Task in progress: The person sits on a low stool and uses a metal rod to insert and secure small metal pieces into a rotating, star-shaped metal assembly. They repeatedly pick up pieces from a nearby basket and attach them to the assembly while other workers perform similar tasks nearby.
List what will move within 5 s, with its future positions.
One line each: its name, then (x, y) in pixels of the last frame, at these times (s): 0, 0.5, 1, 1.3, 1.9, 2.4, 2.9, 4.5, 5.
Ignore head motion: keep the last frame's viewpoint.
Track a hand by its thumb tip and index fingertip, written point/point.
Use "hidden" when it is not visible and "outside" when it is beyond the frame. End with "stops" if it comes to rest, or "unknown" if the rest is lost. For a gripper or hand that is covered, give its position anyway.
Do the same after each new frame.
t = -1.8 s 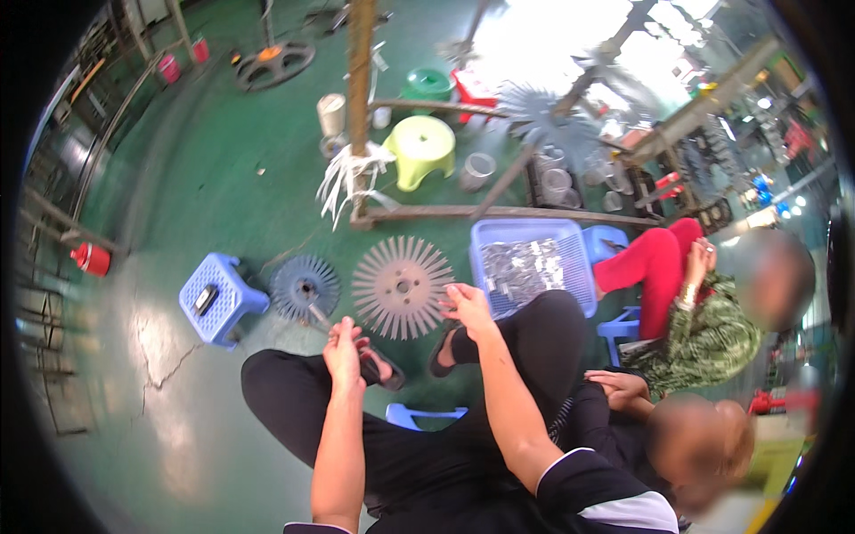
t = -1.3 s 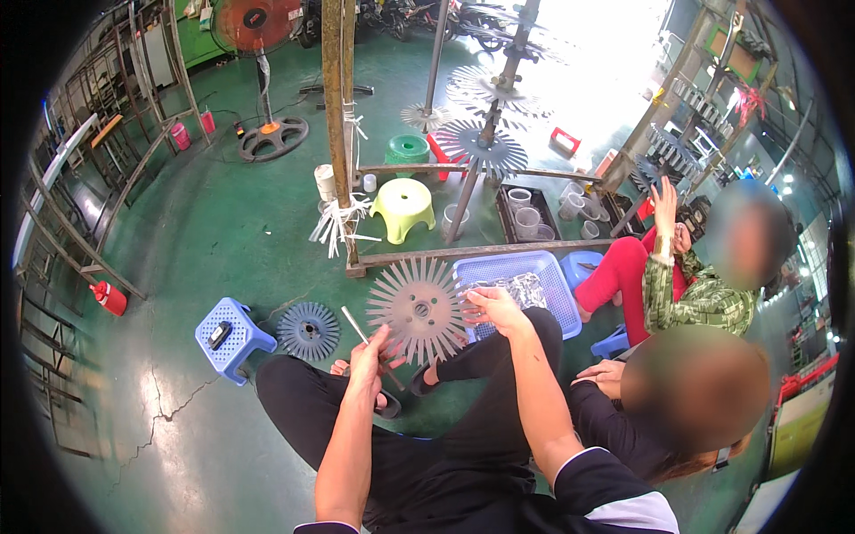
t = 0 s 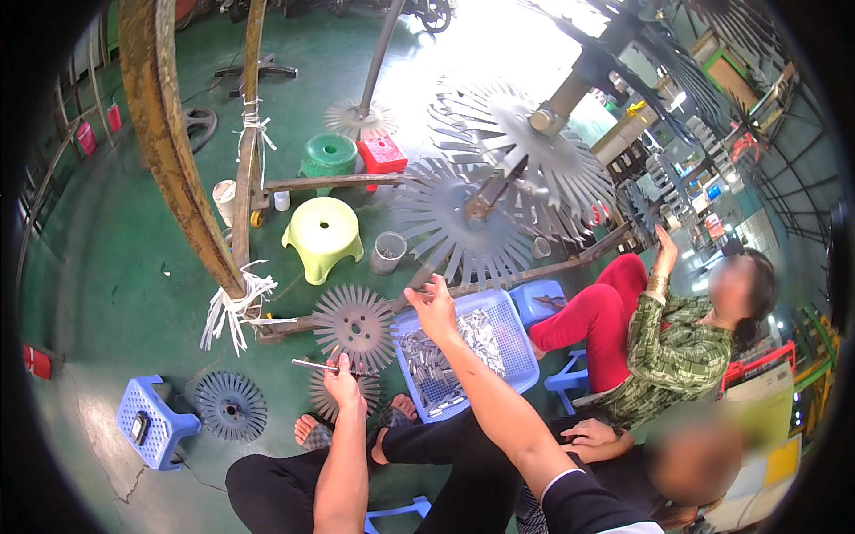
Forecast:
metal T-handle socket wrench: (334, 370) (325, 364) (346, 357) (355, 355) (372, 340) (384, 342) (324, 452) (339, 388) (337, 366)
brown-gray slotted metal disc: (355, 328) (363, 324) (381, 316) (392, 309) (418, 294) (425, 287) (433, 271) (423, 261) (421, 260)
left hand: (343, 355)/(341, 353) (357, 351)/(351, 344) (370, 345)/(364, 336) (380, 344)/(369, 334) (401, 325)/(383, 317) (390, 318)/(396, 315) (347, 472)/(341, 461) (290, 440)/(305, 415) (278, 417)/(302, 402)
right hand: (408, 291)/(432, 276) (389, 303)/(405, 289) (400, 307)/(414, 288) (481, 291)/(485, 282) (397, 320)/(401, 306) (415, 298)/(422, 279) (428, 294)/(430, 284) (431, 280)/(430, 262) (436, 283)/(437, 272)

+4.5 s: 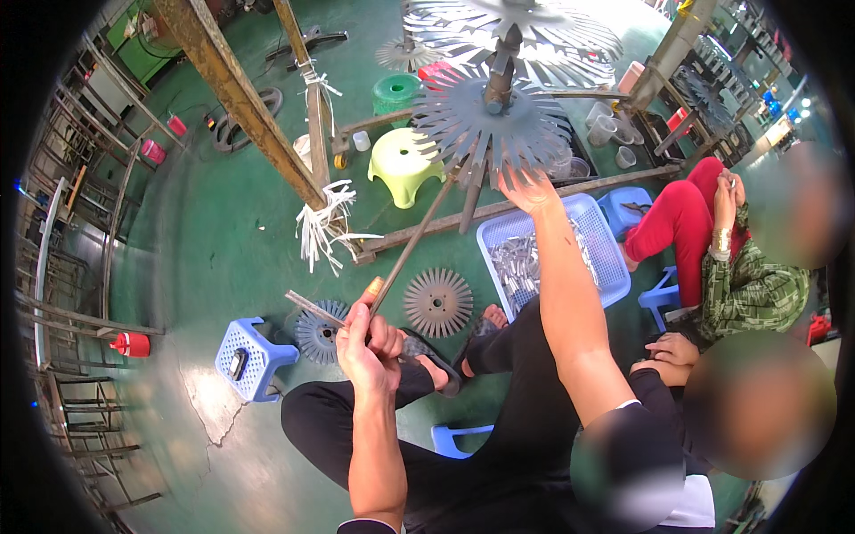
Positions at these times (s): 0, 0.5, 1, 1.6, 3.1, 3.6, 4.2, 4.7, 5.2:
metal T-handle socket wrench: (406, 254) (408, 240) (432, 262) (451, 267) (448, 257) (457, 267) (455, 256) (440, 248) (435, 246)
left hand: (357, 305)/(375, 284) (352, 293)/(375, 277) (383, 317)/(408, 296) (413, 333)/(443, 311) (407, 322)/(437, 296) (432, 328)/(455, 299) (433, 317)/(433, 282) (416, 307)/(422, 280) (412, 302)/(405, 273)
right hand: (501, 171)/(496, 153) (506, 173)/(504, 161) (503, 178)/(496, 159) (499, 184)/(497, 164) (501, 180)/(495, 159) (499, 181)/(496, 161) (499, 179)/(497, 157) (506, 189)/(502, 169) (509, 189)/(504, 166)

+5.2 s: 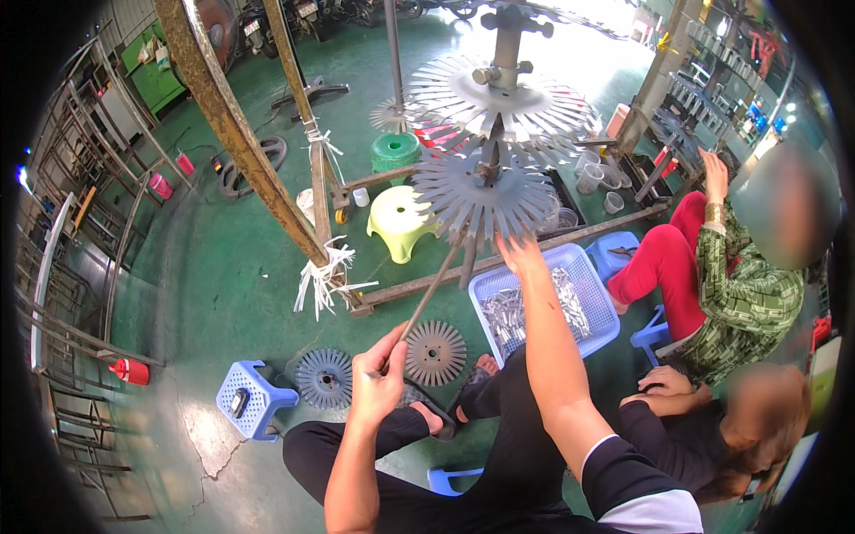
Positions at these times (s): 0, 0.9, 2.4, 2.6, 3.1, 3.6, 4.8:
metal T-handle socket wrench: (426, 298) (420, 305) (429, 305) (418, 304) (435, 296) (421, 308) (375, 398)
left hand: (406, 347)/(400, 322) (363, 386)/(378, 368) (357, 375)/(405, 372) (358, 359)/(395, 352) (370, 360)/(382, 356) (371, 364)/(361, 340) (354, 418)/(346, 395)
right hand: (497, 242)/(492, 221) (496, 242)/(494, 225) (497, 242)/(487, 227) (493, 244)/(488, 228) (488, 244)/(485, 225) (489, 251)/(486, 231) (483, 233)/(485, 215)

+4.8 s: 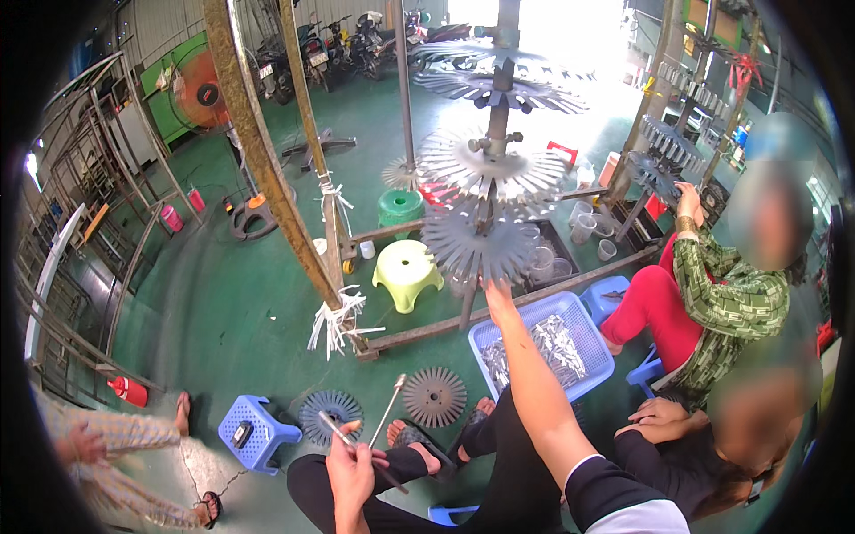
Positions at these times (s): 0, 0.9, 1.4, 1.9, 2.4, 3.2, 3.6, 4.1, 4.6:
metal T-handle socket wrench: (379, 425) (330, 426) (333, 425) (361, 431) (409, 433) (413, 451) stops
brown-gray slotted metal disc: (478, 254) (461, 238) stops
brown-gray slotted metal disc: (434, 396) (434, 396) (431, 397) (429, 387) (424, 381) (411, 403) (403, 403) (388, 409) (406, 408)
left hand: (359, 446)/(351, 427) (322, 428)/(319, 419) (322, 429)/(320, 423) (349, 430)/(346, 426) (410, 459)/(413, 461) (409, 404)/(412, 405) (401, 407)/(399, 404) (385, 419)/(379, 415) (400, 420)/(396, 414)
right hand: (473, 283)/(475, 267) (448, 417)/(462, 411) (458, 410)/(461, 417) (453, 390)/(457, 390) (451, 368)/(454, 367) (422, 426)/(422, 418) (437, 375)/(448, 358) (444, 278)/(471, 258) (455, 309)/(455, 296)

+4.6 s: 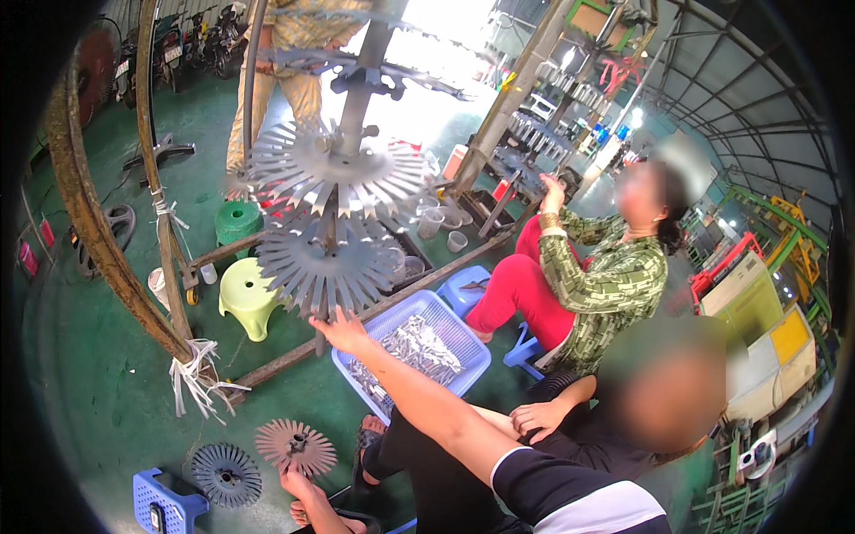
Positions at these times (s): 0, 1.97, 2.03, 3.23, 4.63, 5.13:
brown-gray slotted metal disc: (295, 447) (323, 410) (326, 408) (323, 339) (345, 313) (335, 312)
left hand: (293, 460)/(287, 454) (319, 430)/(316, 425) (321, 428)/(318, 423) (303, 364)/(299, 354) (313, 347)/(319, 337) (338, 370)/(332, 354)
right hand: (315, 331)/(312, 316) (319, 378)/(323, 365) (323, 377)/(325, 365) (395, 337)/(392, 329) (350, 329)/(343, 312) (348, 334)/(344, 321)

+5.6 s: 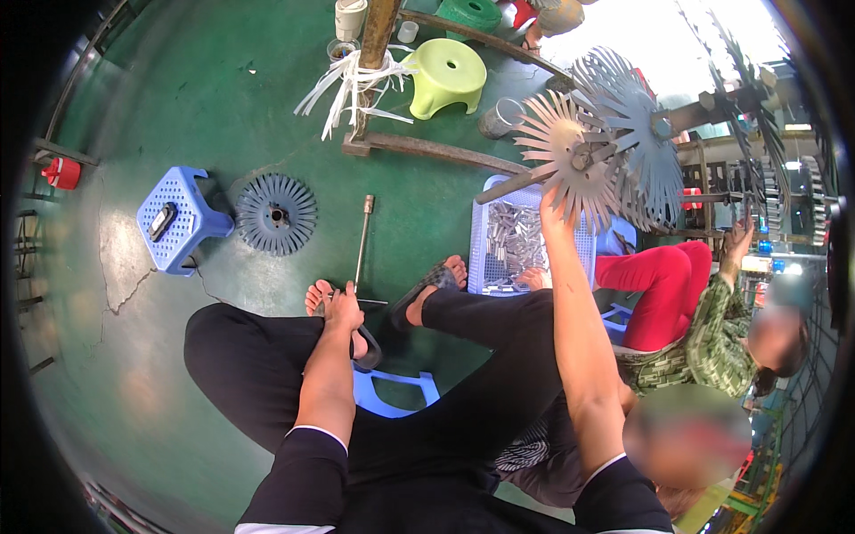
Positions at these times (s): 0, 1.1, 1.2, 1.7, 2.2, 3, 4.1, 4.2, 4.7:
metal T-handle socket wrench: (362, 248) (370, 296) (399, 286) (500, 290) (458, 248) (509, 207) (518, 214) (518, 209) (482, 198)
brown-gray slotted metal disc: (574, 159) (552, 156) (562, 156) (573, 138) (564, 143) (555, 142) (540, 145) (537, 140) (534, 141)
left hand: (355, 313)/(346, 284) (327, 344)/(341, 326) (347, 359)/(352, 332) (436, 348)/(438, 308) (405, 318)/(410, 279) (537, 182)/(525, 189) (542, 195)/(533, 192) (542, 189)/(532, 188) (476, 213)/(467, 207)
right hand: (549, 184)/(553, 174) (536, 173)/(539, 167) (545, 173)/(549, 165) (550, 167)/(553, 156) (543, 167)/(551, 159) (530, 173)/(537, 159) (516, 166)/(526, 150) stops

